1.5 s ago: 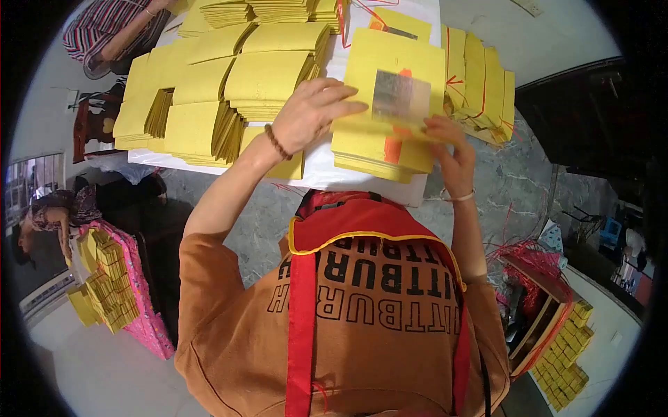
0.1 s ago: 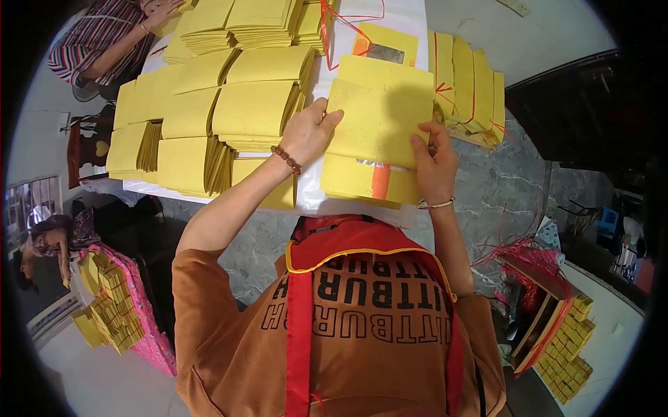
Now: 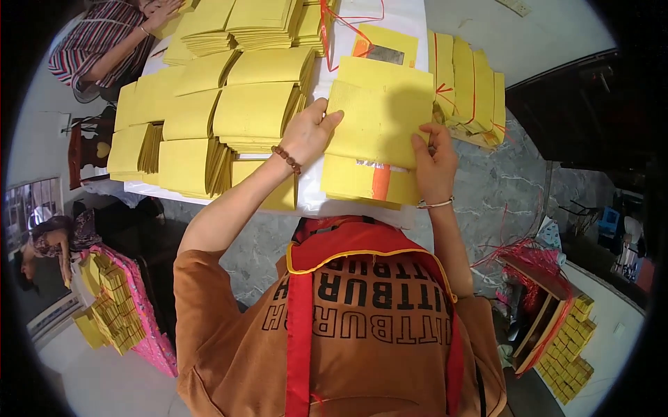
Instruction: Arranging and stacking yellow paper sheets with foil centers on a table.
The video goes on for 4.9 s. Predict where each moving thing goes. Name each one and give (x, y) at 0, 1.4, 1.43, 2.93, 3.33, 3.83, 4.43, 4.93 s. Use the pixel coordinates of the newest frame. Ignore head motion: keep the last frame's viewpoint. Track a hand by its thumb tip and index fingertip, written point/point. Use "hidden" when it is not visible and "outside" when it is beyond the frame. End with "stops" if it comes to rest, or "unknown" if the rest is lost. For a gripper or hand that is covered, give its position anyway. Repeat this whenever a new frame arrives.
yellow foil-centered paper sheets: (380, 121) (382, 123) (380, 123) (269, 178) (255, 182) stops
left hand: (339, 114)/(325, 124) (393, 147)/(400, 111) (395, 150)/(403, 114) (275, 208)/(276, 177) (345, 193)/(354, 175) (360, 174)/(358, 167) (356, 170)/(355, 168) (355, 168)/(353, 167)
right hand: (414, 138)/(420, 129) (409, 140)/(414, 136) (409, 142)/(414, 137) (409, 176)/(401, 156) (389, 194)/(392, 164) (401, 191)/(403, 162) unknown

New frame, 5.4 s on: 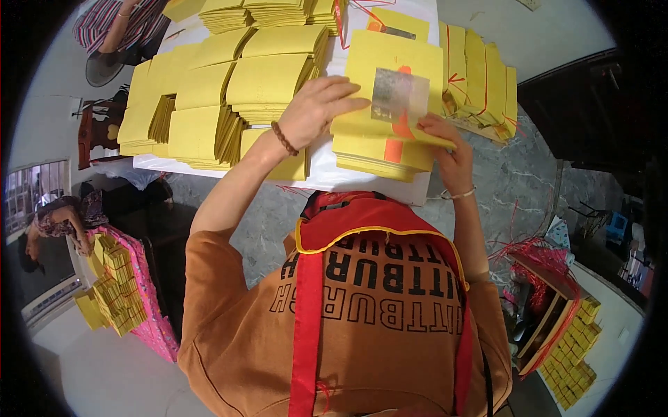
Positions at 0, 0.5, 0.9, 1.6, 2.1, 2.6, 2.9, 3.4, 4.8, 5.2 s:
yellow foil-centered paper sheets: (391, 94) (399, 112) (389, 110) (390, 107) (391, 106) (387, 109) (277, 131) (281, 154) (262, 143) (262, 143)
left hand: (348, 119)/(366, 99) (353, 118)/(344, 116) (352, 111)/(346, 119) (349, 90)/(337, 60) (398, 145)/(407, 112) (394, 136)/(414, 104) (258, 147)/(263, 115) (276, 178)/(290, 153) (369, 138)/(365, 134) (366, 138)/(366, 136)
right hand: (425, 142)/(426, 128) (421, 153)/(422, 139) (423, 133)/(433, 106) (421, 134)/(430, 112) (409, 149)/(426, 122) (420, 150)/(441, 116) (418, 150)/(426, 114) (420, 152)/(419, 129) (439, 128)/(413, 130) (457, 130)/(415, 130)

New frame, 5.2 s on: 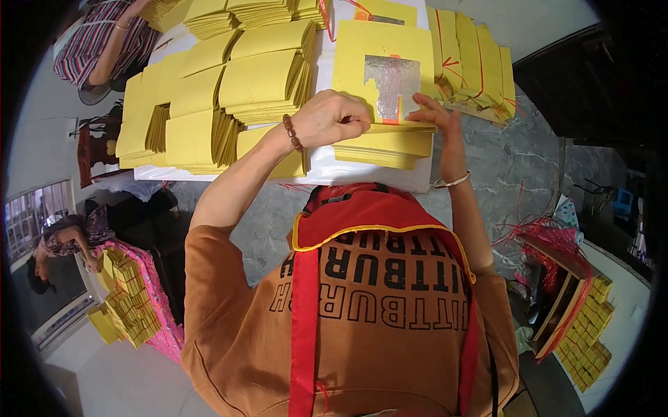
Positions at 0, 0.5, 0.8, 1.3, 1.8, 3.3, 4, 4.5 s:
yellow foil-centered paper sheets: (385, 83) (385, 83) (386, 81) (385, 118) (389, 89) (383, 93) (273, 151) (279, 147)
left hand: (362, 128)/(361, 126) (360, 125)/(358, 124) (362, 128)/(360, 124) (325, 138)/(350, 123) (348, 87)/(334, 92) (386, 128)/(397, 90) (268, 169)/(271, 145) (280, 176)/(282, 141)
right hand: (454, 112)/(411, 115) (464, 110)/(412, 112) (424, 124)/(412, 115) (421, 144)/(419, 131) (417, 115)/(421, 93) (416, 145)/(419, 115) (409, 134)/(409, 113) (416, 131)/(413, 114)

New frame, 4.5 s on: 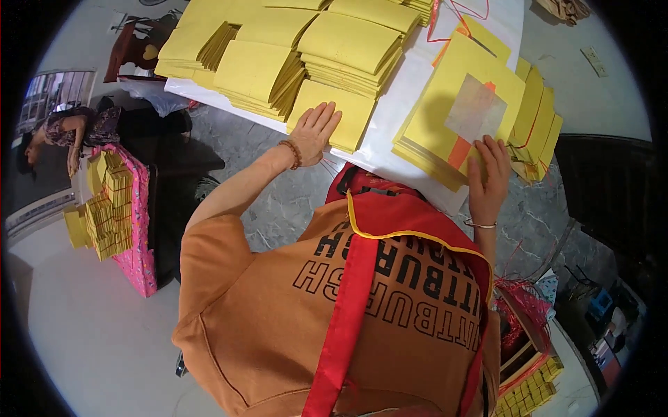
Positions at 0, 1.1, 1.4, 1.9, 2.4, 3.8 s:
yellow foil-centered paper sheets: (334, 115) (323, 99) stops
left hand: (320, 142)/(337, 110) (443, 136)/(440, 131) (441, 135)/(436, 132) (440, 131)/(438, 130) (421, 118)/(446, 103) (435, 87)/(433, 88)
right hand: (474, 159)/(479, 143) (494, 156)/(476, 148) (500, 155)/(477, 148) (465, 171)/(481, 142) (479, 156)/(482, 145) (482, 133)/(490, 121)

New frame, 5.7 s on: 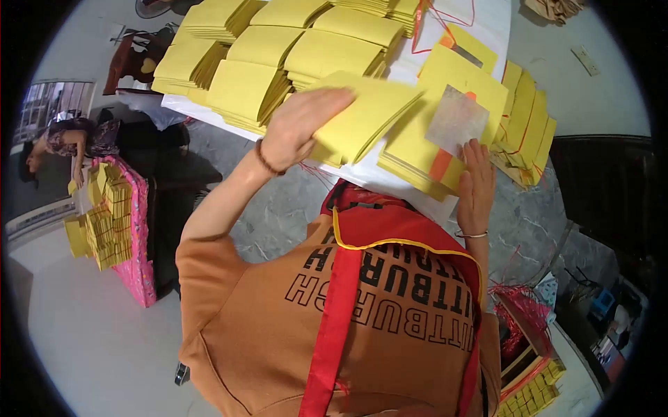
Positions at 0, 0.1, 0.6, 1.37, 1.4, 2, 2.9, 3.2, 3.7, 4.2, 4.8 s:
yellow foil-centered paper sheets: (360, 115) (325, 126) (320, 130) (305, 120) stops
yellow foil-centered paper sheets: (451, 120) (451, 120) (451, 120) (449, 118) (450, 118) (451, 116) (453, 113) (455, 112) (450, 143) (448, 120) (450, 119)
left hand: (327, 120)/(352, 97) (303, 139)/(323, 121) (323, 167)/(322, 132) (412, 162)/(422, 152) (413, 162)/(420, 152) (421, 141)/(416, 138) (416, 145)/(414, 140) (391, 125)/(421, 113) (405, 127)/(402, 120) (413, 105)/(404, 109) (429, 101)/(432, 74)
right hand: (462, 173)/(473, 142) (462, 170)/(467, 144) (460, 169)/(464, 149) (467, 164)/(465, 152) (472, 164)/(466, 153) (495, 167)/(469, 153) (469, 165)/(468, 153) (469, 165)/(472, 155) (456, 178)/(462, 166) (466, 150)/(479, 135) (468, 144)/(476, 132)

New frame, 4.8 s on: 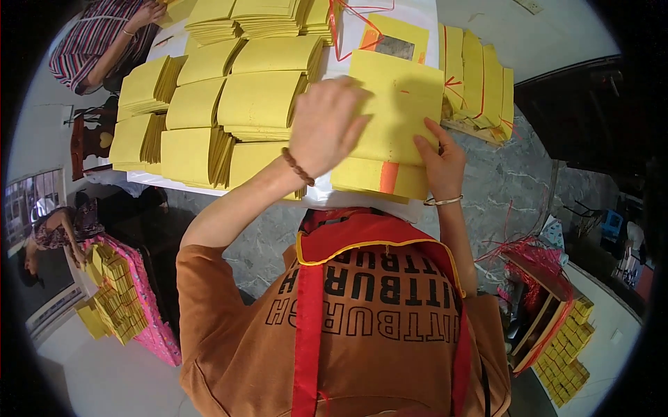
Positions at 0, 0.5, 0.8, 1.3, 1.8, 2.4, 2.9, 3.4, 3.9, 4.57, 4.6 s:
yellow foil-centered paper sheets: (388, 125) (390, 127) (390, 129) (357, 127) (271, 168) (268, 173) (256, 168) stops
yellow foil-centered paper sheets: hidden hidden hidden (386, 136) (386, 136) (386, 136) (393, 129) (393, 124) (394, 120) (391, 128) (391, 127)
left hand: (361, 115)/(356, 87) (391, 150)/(401, 118) (385, 162)/(397, 128) (322, 135)/(344, 106) (265, 187)/(275, 163) (269, 195)/(282, 160) (362, 181)/(365, 168) (359, 166)/(358, 162) (346, 145)/(367, 128) (353, 133)/(350, 132) (352, 131)/(349, 130)
right hand: (418, 139)/(425, 122) (395, 175)/(410, 147) (381, 189)/(396, 155) (469, 163)/(480, 131) (446, 154)/(437, 132) (414, 167)/(414, 156) (417, 165)/(415, 158) (433, 161)/(420, 155) (423, 160)/(424, 145) (417, 153)/(427, 130) (417, 151)/(429, 126)

